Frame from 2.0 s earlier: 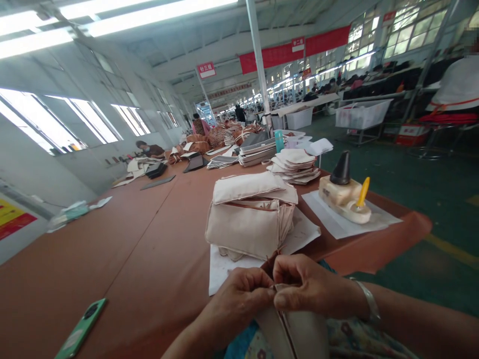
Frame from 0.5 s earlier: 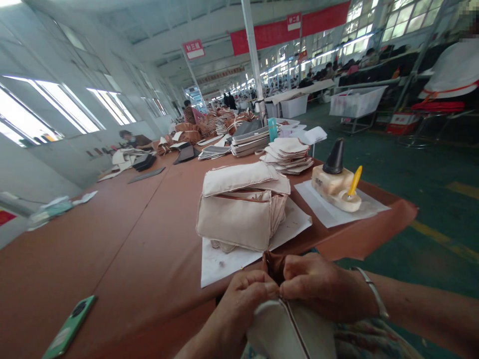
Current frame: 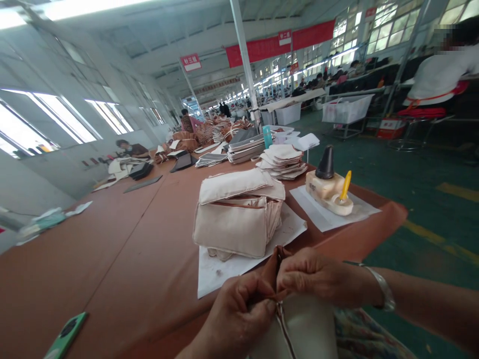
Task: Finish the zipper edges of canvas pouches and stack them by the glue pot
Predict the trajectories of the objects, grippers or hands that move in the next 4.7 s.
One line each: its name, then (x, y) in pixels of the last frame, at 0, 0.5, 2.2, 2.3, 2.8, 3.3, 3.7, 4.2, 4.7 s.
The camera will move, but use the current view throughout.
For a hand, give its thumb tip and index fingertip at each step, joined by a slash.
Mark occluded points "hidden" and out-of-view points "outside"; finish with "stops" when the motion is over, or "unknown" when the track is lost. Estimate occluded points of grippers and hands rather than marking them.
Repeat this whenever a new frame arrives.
cream canvas pouch with brown lining: (293, 324) (292, 325) (263, 340) (260, 333) (265, 336) (280, 331) (282, 333) (279, 336) (291, 338)
left hand: (279, 305)/(273, 313) (280, 299)/(265, 304) (238, 330)/(229, 328) (230, 331)/(231, 317) (270, 316)/(267, 314) (274, 307)/(274, 311) (266, 301)/(268, 310) (274, 303)/(272, 314) (283, 317)/(276, 327)
right hand: (282, 281)/(293, 304) (279, 292)/(287, 299) unknown

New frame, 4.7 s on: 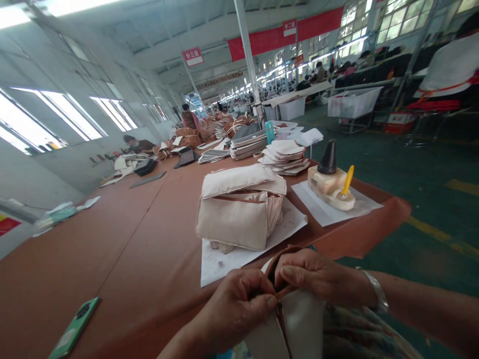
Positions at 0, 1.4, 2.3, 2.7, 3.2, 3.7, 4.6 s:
cream canvas pouch with brown lining: (286, 321) (282, 324) (277, 327) (277, 336) (288, 341) (284, 318) hidden
left hand: (279, 302)/(272, 312) (261, 316)/(266, 310) (260, 341)/(266, 312) (273, 324)/(265, 316) (289, 327)/(290, 331) (277, 290)/(280, 308) unknown
right hand: (285, 280)/(285, 296) (285, 298)/(291, 302) (276, 289)/(273, 291) (270, 304)/(269, 306) (267, 305)/(270, 306) (285, 282)/(280, 276) (348, 200)/(346, 205)

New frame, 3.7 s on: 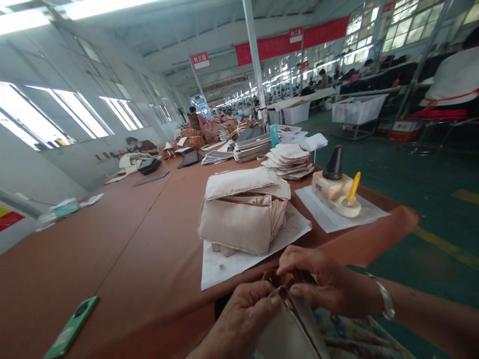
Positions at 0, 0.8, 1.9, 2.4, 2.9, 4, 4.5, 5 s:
cream canvas pouch with brown lining: (290, 327) hidden hidden hidden (298, 288) (308, 313) stops
yellow-handled glue brush: (353, 188) (353, 188) (387, 191) (381, 202) (391, 207) (377, 256) (369, 236) (351, 240)
right hand: (292, 289)/(286, 283) (355, 206)/(352, 212) (387, 189)/(381, 195) (379, 203)/(375, 202) (389, 208)/(386, 207) (358, 260)/(361, 261) (367, 230)/(366, 231) (352, 230)/(351, 235)

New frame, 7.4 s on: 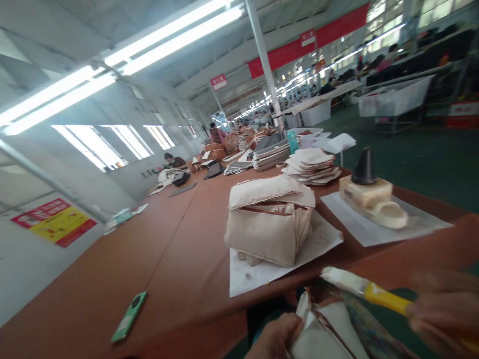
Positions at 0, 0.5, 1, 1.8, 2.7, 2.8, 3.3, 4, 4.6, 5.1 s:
cream canvas pouch with brown lining: (326, 331) hidden hidden (175, 263) stops
yellow-handled glue brush: hidden hidden (408, 179) (391, 190) stops
cream canvas pouch with brown lining: (262, 190) (262, 190) (262, 190) (257, 185) (281, 234) (291, 255) (304, 283) (278, 306) (302, 326) (310, 328)

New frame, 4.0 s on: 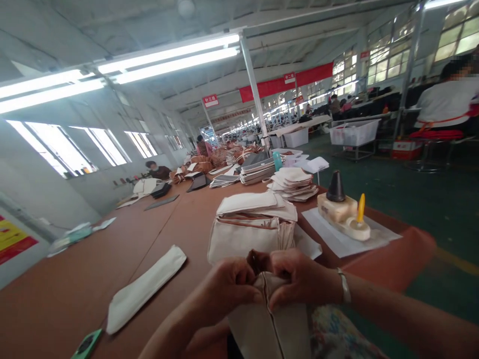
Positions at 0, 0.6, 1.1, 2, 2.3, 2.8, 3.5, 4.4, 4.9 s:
cream canvas pouch with brown lining: (269, 319) (290, 338) (298, 339) (299, 338) (309, 339) (310, 341) (311, 351) outside outside
left hand: (266, 302)/(244, 291) (283, 322)/(281, 322) (285, 313)/(284, 329) (299, 321)/(294, 333) (300, 330)/(293, 337) (308, 329)/(298, 335) (296, 341)/(296, 343) outside outside/(291, 342)
right hand: (273, 318)/(289, 283) (296, 342)/(299, 310) (289, 322)/(293, 311) (309, 330)/(310, 338) (307, 296)/(304, 310) (307, 318)/(317, 332) (312, 331)/(316, 336) (304, 315)/(308, 312) outside/(288, 326)

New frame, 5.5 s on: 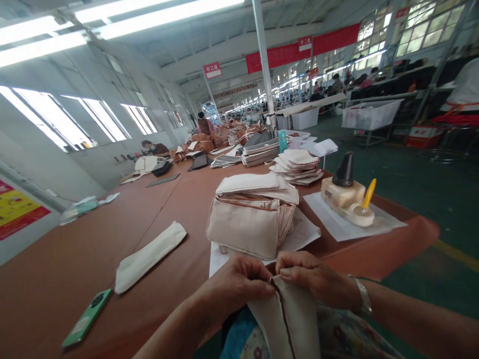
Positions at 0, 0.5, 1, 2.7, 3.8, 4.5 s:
cream canvas pouch with brown lining: (287, 319) (290, 316) (296, 321) (307, 326) (314, 327) (308, 332)
left hand: (277, 294)/(276, 294) (279, 283)/(272, 287) (279, 290)/(280, 292) (298, 293)/(291, 300) (296, 298)/(289, 296) (276, 294)/(288, 295)
right hand: (280, 274)/(285, 285) (280, 278)/(282, 281) (287, 284)/(285, 285) unknown

